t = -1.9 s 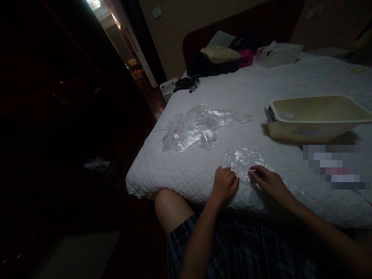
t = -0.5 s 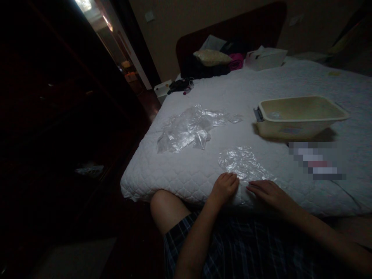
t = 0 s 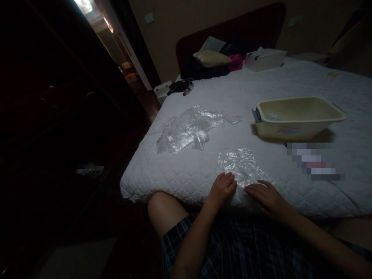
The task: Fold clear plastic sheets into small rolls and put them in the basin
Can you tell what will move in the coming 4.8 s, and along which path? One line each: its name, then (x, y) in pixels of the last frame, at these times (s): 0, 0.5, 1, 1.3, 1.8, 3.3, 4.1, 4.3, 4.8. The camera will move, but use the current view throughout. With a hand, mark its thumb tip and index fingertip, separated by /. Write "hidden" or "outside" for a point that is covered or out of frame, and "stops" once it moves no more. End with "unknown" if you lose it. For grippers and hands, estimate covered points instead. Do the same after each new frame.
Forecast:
clear plastic sheet: (241, 167) (239, 165) (236, 164) (235, 164) (230, 160) (232, 164) (232, 160) stops
right hand: (255, 196)/(243, 191) (250, 181)/(246, 178) (243, 171)/(246, 173) (241, 169)/(242, 168) (238, 164)/(241, 164) (256, 179)/(245, 176) (244, 172)/(245, 169) (245, 172)/(242, 168) (244, 176)/(239, 172)

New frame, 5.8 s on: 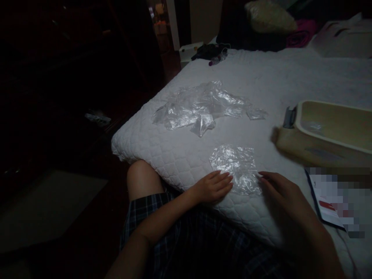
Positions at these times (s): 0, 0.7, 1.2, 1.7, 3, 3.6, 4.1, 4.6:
left hand: (225, 194)/(232, 186) (230, 198)/(236, 188) (230, 198)/(236, 188) (230, 198)/(236, 188) (229, 199)/(237, 188) (228, 199)/(235, 190) (213, 151)/(213, 155) (220, 153)/(216, 151)
right hand: (262, 180)/(258, 174) (266, 186)/(260, 179) (265, 183)/(257, 178) (264, 189)/(257, 186) (245, 181)/(239, 179) (250, 178)/(246, 174) (257, 161)/(255, 162) (250, 158)/(252, 156)

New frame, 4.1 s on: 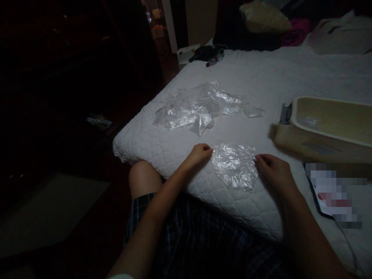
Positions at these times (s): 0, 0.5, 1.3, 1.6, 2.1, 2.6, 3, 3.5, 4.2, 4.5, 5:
left hand: (212, 149)/(212, 153) (219, 151)/(215, 149) (217, 150)/(216, 148) (217, 150)/(217, 148) (217, 153)/(216, 149) (214, 154)/(215, 152) (215, 152)/(216, 152) (215, 155)/(216, 150) (216, 155)/(211, 159) (219, 159)/(212, 156) (218, 158)/(213, 158)
right hand: (255, 157)/(254, 158) (248, 154)/(251, 153) (248, 157)/(249, 153) (248, 157)/(249, 153) (248, 159)/(249, 152) (250, 160)/(250, 157) (253, 157)/(250, 157) (249, 159)/(250, 157) (253, 168)/(256, 167) (249, 169)/(255, 164) (248, 172)/(251, 167)

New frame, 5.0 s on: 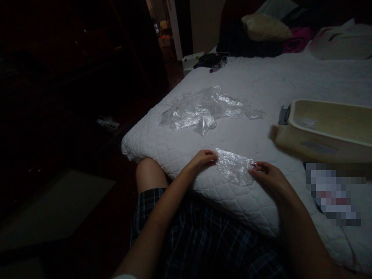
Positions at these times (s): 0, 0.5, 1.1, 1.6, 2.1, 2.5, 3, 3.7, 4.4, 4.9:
clear plastic sheet: (235, 167) (234, 166) (235, 167) (234, 168) (236, 174) (235, 175) (231, 174) (225, 174) (225, 156) (228, 159)
left hand: (221, 157)/(216, 156) (223, 155)/(217, 156) (225, 157)/(216, 159) (224, 161)/(219, 158) (217, 167)/(217, 166) (217, 168)/(217, 168) (215, 169)/(222, 167) (212, 186)/(217, 173) (213, 170)/(218, 159) (212, 171)/(217, 161)

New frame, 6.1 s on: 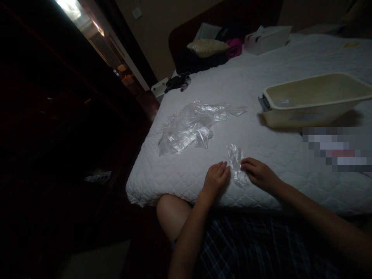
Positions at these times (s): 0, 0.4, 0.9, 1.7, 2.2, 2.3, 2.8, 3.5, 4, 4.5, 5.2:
left hand: (226, 173)/(230, 168) (232, 173)/(234, 169) (232, 169)/(232, 166) (233, 167)/(234, 172) (231, 166)/(231, 170) (231, 166)/(231, 171) (233, 167)/(232, 166) (233, 168)/(233, 163) (233, 167)/(232, 163) (229, 170)/(231, 160) (233, 167)/(232, 171)
right hand: (246, 169)/(238, 170) (246, 170)/(238, 168) (244, 170)/(238, 164) (241, 165)/(244, 166) (242, 166)/(237, 163) (242, 166)/(237, 163) (241, 166)/(236, 164) (243, 166)/(237, 164) (246, 174)/(237, 169) (246, 169)/(238, 164) (253, 164)/(251, 155)

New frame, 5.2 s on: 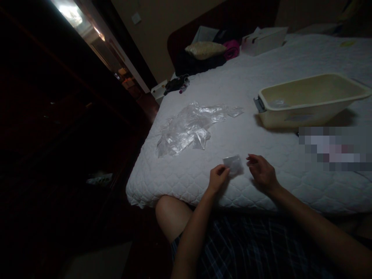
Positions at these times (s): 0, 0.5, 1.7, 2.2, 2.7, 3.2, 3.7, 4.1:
clear plastic sheet: (233, 165) (238, 168) (276, 106) (270, 110) (278, 104) stops
small clear plastic piece: (201, 139) (201, 139) (201, 139) (201, 139) (201, 139) (202, 142) (229, 158) (232, 162)
left hand: (230, 168)/(229, 172) (233, 171)/(233, 173) (228, 167)/(231, 176) (228, 166)/(231, 177) (225, 165)/(228, 169) (205, 150)/(206, 147) (229, 159)/(226, 161) (221, 156)/(219, 158)
right hand: (249, 165)/(247, 156) (243, 165)/(243, 163) (275, 98)/(274, 97) (266, 111)/(268, 113) (233, 155)/(228, 146) (233, 157)/(229, 149) (236, 163)/(232, 163) (242, 157)/(239, 158)

